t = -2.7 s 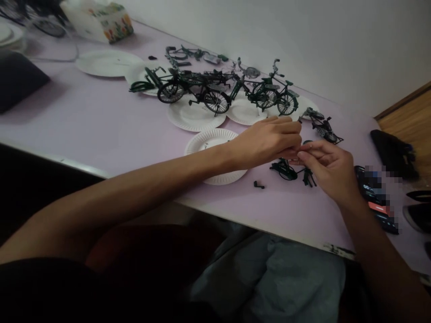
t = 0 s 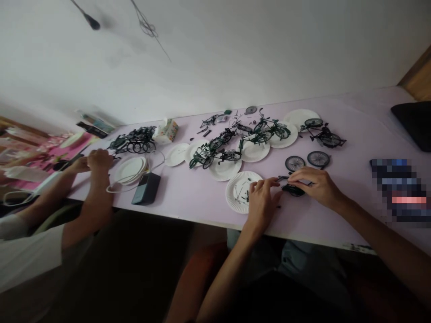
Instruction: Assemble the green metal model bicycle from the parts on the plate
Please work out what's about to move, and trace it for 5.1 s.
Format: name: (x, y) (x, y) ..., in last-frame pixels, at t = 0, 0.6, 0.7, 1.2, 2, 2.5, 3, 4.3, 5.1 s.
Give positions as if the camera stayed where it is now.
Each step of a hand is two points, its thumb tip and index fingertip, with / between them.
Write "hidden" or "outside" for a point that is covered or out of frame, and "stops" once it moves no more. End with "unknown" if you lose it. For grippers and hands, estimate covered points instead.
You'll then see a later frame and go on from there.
green model bicycle frame: (295, 187) (293, 189) (293, 188) (292, 186) (293, 186) (295, 186) (300, 191) (316, 186) (314, 186)
left hand: (277, 192)/(277, 182) (282, 191)/(279, 190) (283, 191)/(279, 190) (281, 191)/(280, 190) (283, 189)/(280, 188) (284, 188)/(283, 189) (287, 195)/(290, 197) (301, 183)/(295, 188) (299, 182)/(294, 187)
right hand: (290, 183)/(288, 184) (288, 186)/(283, 188) (288, 187)/(282, 189) (287, 188)/(281, 189) (287, 187)/(282, 191) (287, 184)/(283, 186) (288, 184)/(286, 184) (302, 172)/(302, 175) (302, 173)/(298, 175)

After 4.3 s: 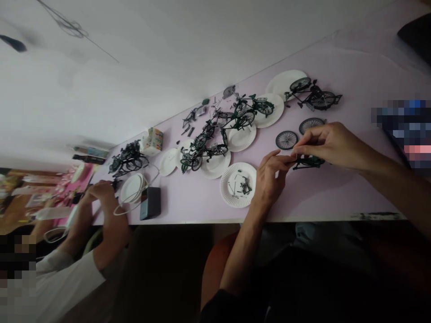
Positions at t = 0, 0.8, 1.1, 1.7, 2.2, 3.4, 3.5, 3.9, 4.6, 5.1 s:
green model bicycle frame: (309, 161) (308, 161) (308, 162) (318, 150) (317, 143) (291, 168) stops
black spoked model wheel: (287, 140) (287, 140) (287, 140) (287, 140) (284, 148) (284, 188) (284, 188) (286, 191) (285, 180) (283, 180)
left hand: (292, 162)/(286, 170) (289, 162)/(285, 169) (288, 161)/(285, 167) (274, 147)/(273, 143) (279, 156)/(286, 147) (277, 192)/(283, 188) (278, 194)/(284, 189) (280, 196)/(286, 192) (277, 186)/(285, 184) (278, 184)/(283, 183)
right hand: (290, 150)/(293, 152) (290, 151)/(289, 153) (291, 151)/(289, 152) (301, 132)/(299, 130) (309, 123)/(307, 120) (280, 167)/(277, 169) (280, 167)/(276, 170) (279, 168)/(275, 172) stops

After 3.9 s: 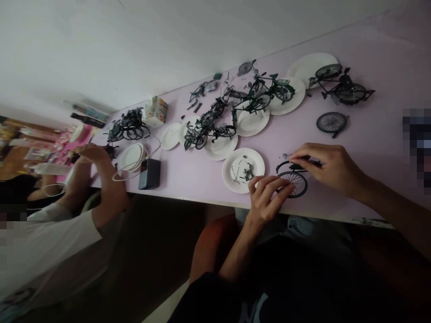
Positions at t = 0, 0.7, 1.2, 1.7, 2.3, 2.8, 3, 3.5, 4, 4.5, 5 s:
green model bicycle frame: (306, 165) (305, 166) (306, 165) (307, 165) (307, 167) (305, 164) (305, 159) (307, 153) (316, 110) (329, 118) (324, 128)
black spoked model wheel: (293, 185) (294, 174) (291, 173) (292, 174) (293, 173) (293, 167) (294, 161) (294, 155) (295, 127) (305, 133) (301, 135)
left hand: (285, 189)/(293, 186) (284, 178)/(293, 178) (285, 177)/(291, 177) (285, 180)/(291, 179) (284, 179)/(289, 178) (287, 166)/(287, 166) (286, 162)/(285, 160) (288, 158)/(295, 147) (286, 137)/(301, 127) (280, 140)/(294, 137) (292, 136)/(289, 130)
right hand: (292, 161)/(286, 164) (289, 163)/(283, 166) (289, 163)/(283, 166) (288, 164)/(285, 166) (289, 166)/(285, 168) (293, 172)/(283, 162) (294, 167)/(285, 155) (298, 159)/(296, 148) (315, 128)/(313, 127) (305, 135)/(315, 128) (300, 142)/(312, 131)

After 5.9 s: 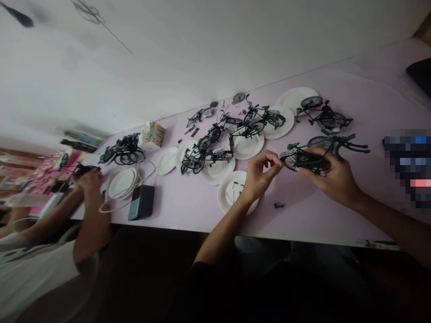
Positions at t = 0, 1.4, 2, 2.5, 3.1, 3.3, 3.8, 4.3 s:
green model bicycle frame: (318, 155) (318, 156) (316, 154) (310, 151) (312, 152) (312, 152) (314, 148) (313, 147)
left hand: (287, 163)/(281, 165) (286, 163)/(281, 161) (279, 163)/(284, 162) (279, 167)/(285, 167) (282, 165)/(281, 163) stops

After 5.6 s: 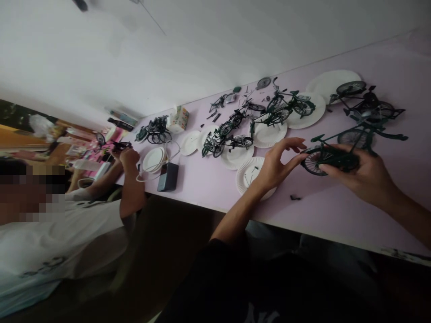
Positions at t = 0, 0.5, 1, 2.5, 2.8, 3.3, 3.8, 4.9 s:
green model bicycle frame: (347, 150) (351, 140) (350, 141) (343, 143) (333, 141) (338, 149) (343, 149) (343, 149)
black spoked model wheel: (317, 161) (325, 154) (325, 155) (322, 155) (312, 153) (318, 160) (321, 159) (322, 158)
left hand: (309, 158)/(303, 144) (322, 169)/(316, 163) (309, 159)/(311, 160) (312, 162)/(303, 148) (303, 156)/(296, 144) (312, 161)/(309, 146) (315, 167)/(312, 147) (320, 166)/(313, 152)
right hand: (319, 164)/(323, 151) (325, 153)/(328, 147) (324, 153)/(327, 148) (318, 157)/(326, 146) (322, 164)/(341, 168) (320, 166)/(313, 162) (322, 162)/(313, 164) (321, 163)/(319, 152)

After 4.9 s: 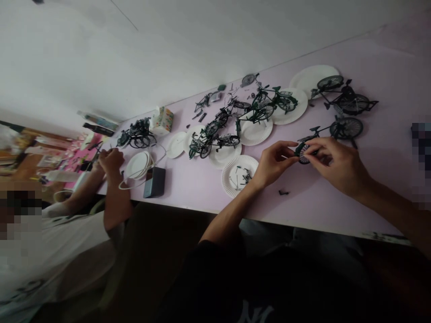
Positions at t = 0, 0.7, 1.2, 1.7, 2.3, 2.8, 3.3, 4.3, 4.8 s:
green model bicycle frame: (325, 141) (327, 139) (325, 137) (313, 121) (313, 120) (313, 123) (313, 138) (306, 148) (307, 149)
black spoked model wheel: (306, 152) (308, 151) (307, 151) (296, 138) (295, 138) (297, 141) (293, 147) (292, 159) (294, 160)
left hand: (304, 160)/(298, 146) (304, 158)/(300, 150) (305, 155)/(298, 152) (287, 140)/(280, 140) (284, 139)/(278, 140) (287, 140)/(281, 142) (290, 146)/(288, 139) (293, 155)/(290, 157) (294, 155)/(296, 156)
right hand: (305, 156)/(303, 146) (307, 155)/(303, 146) (309, 154)/(305, 149) (312, 151)/(309, 151) (327, 141)/(327, 132) (319, 144)/(316, 129) (308, 152)/(304, 145) (306, 159)/(297, 159) (306, 161)/(296, 158)

